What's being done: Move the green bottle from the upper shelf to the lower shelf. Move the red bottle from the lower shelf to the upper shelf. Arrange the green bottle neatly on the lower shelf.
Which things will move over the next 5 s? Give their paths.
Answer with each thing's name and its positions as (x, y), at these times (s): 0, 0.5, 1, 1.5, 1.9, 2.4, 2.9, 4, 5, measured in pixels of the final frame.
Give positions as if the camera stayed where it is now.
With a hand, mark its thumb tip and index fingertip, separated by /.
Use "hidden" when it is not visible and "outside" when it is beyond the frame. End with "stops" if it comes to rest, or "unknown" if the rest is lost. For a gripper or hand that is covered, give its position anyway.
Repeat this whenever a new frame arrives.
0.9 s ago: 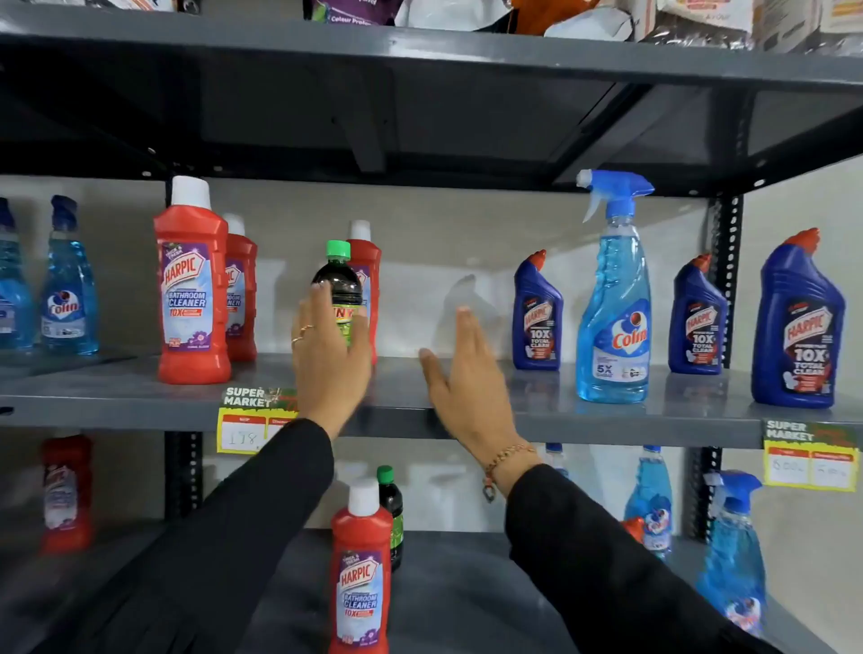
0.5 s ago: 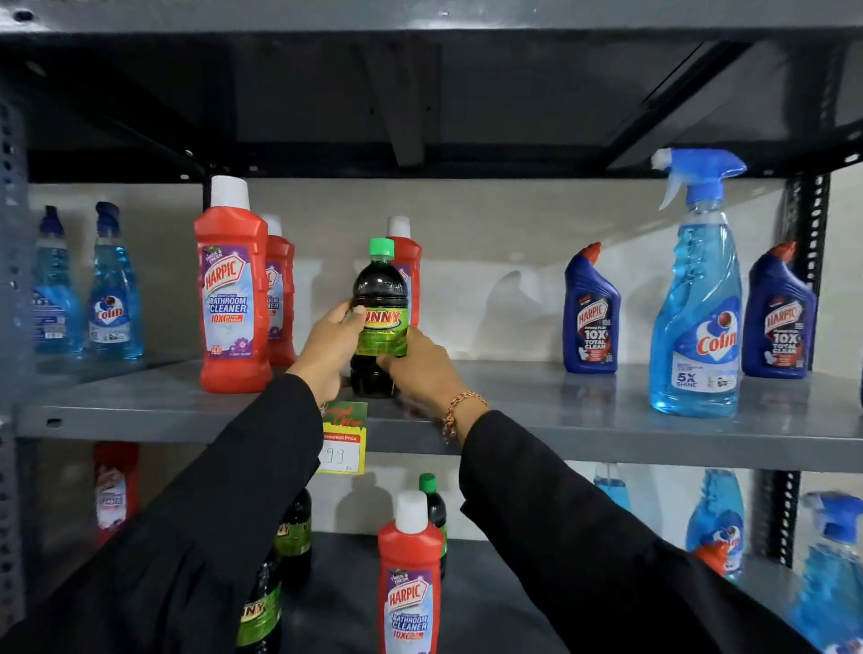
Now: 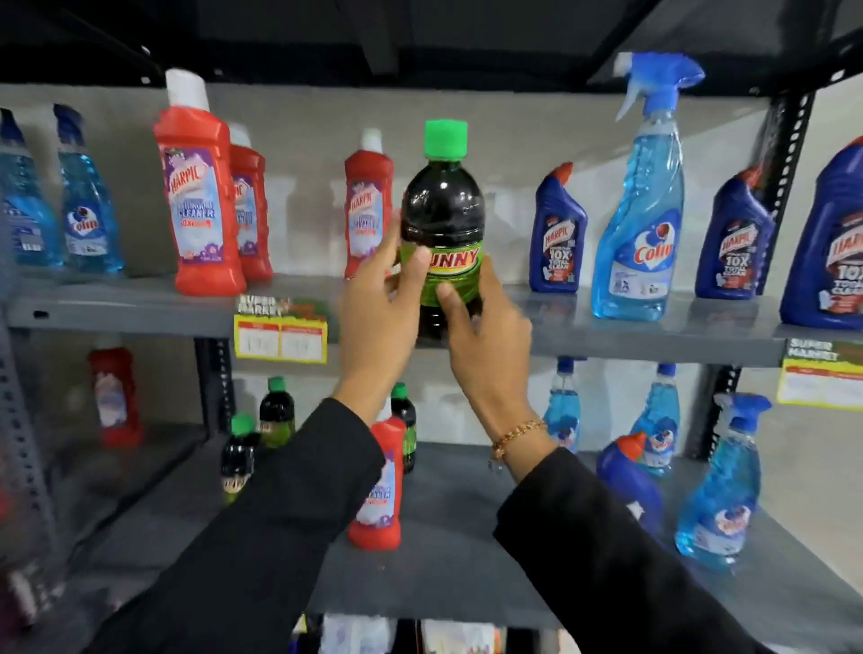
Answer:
dark Sunny bottle with green cap and label: (442, 236) (471, 459) (460, 488) (458, 488) (458, 488) (458, 488) (458, 488) (459, 484) hidden
red Harpic bottle with white cap: (380, 479) (380, 479) (380, 479) (375, 459) (380, 472) (390, 227) (352, 189) (360, 224) (360, 224)
left hand: (429, 249)/(406, 208) (459, 478)/(444, 445) (449, 499)/(438, 477) (363, 452)/(348, 432) (364, 475)/(353, 445) (360, 248)/(328, 195) (337, 199)/(329, 154) (448, 488)/(439, 465) (415, 417)/(417, 397)
right hand: (441, 281)/(464, 250) (480, 498)/(492, 461) (471, 528)/(470, 497) (377, 505)/(396, 478) (384, 522)/(409, 482) (395, 300)/(439, 260) (350, 219)/(365, 197) (466, 519)/(472, 486) (452, 433)/(446, 418)

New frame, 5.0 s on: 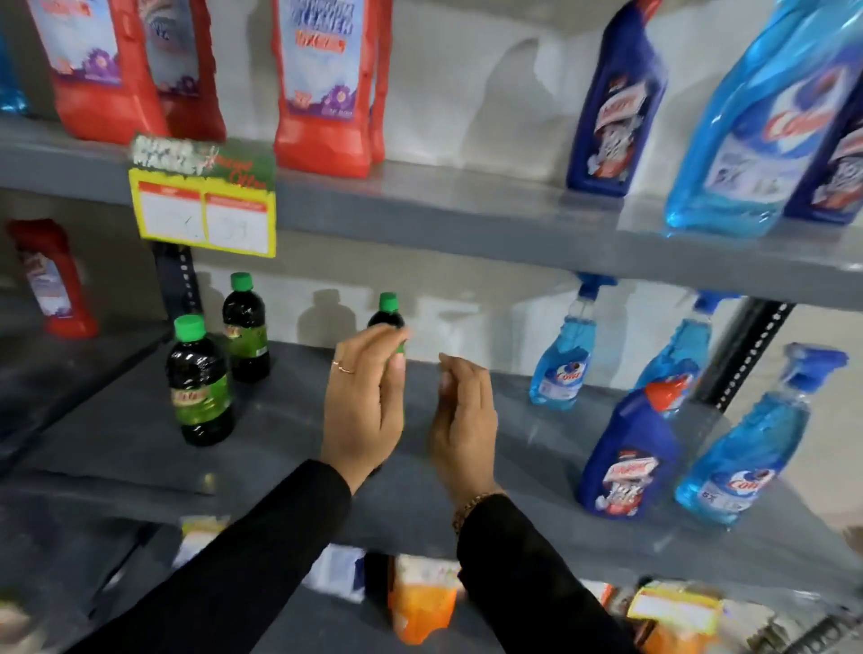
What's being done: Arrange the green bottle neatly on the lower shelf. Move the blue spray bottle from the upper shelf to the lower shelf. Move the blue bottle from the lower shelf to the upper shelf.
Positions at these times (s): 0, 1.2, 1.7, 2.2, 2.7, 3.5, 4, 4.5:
blue Colin spray bottle: (766, 115) outside (691, 508) (619, 418) (816, 454) stops
dark blue Harpic bottle with red cap: (630, 453) (630, 453) (630, 453) (630, 453) (631, 447) outside (735, 91) (703, 132)
left hand: (399, 350)/(404, 323) outside (554, 481)/(539, 439) (506, 439)/(490, 410) (627, 447)/(608, 414) outside (761, 67)/outside (774, 95)/(787, 9)
right hand: (447, 372)/(441, 352) outside (556, 520)/(576, 472) (524, 471)/(533, 438) (622, 486)/(662, 451) outside (769, 108)/(803, 68) (795, 195)/outside

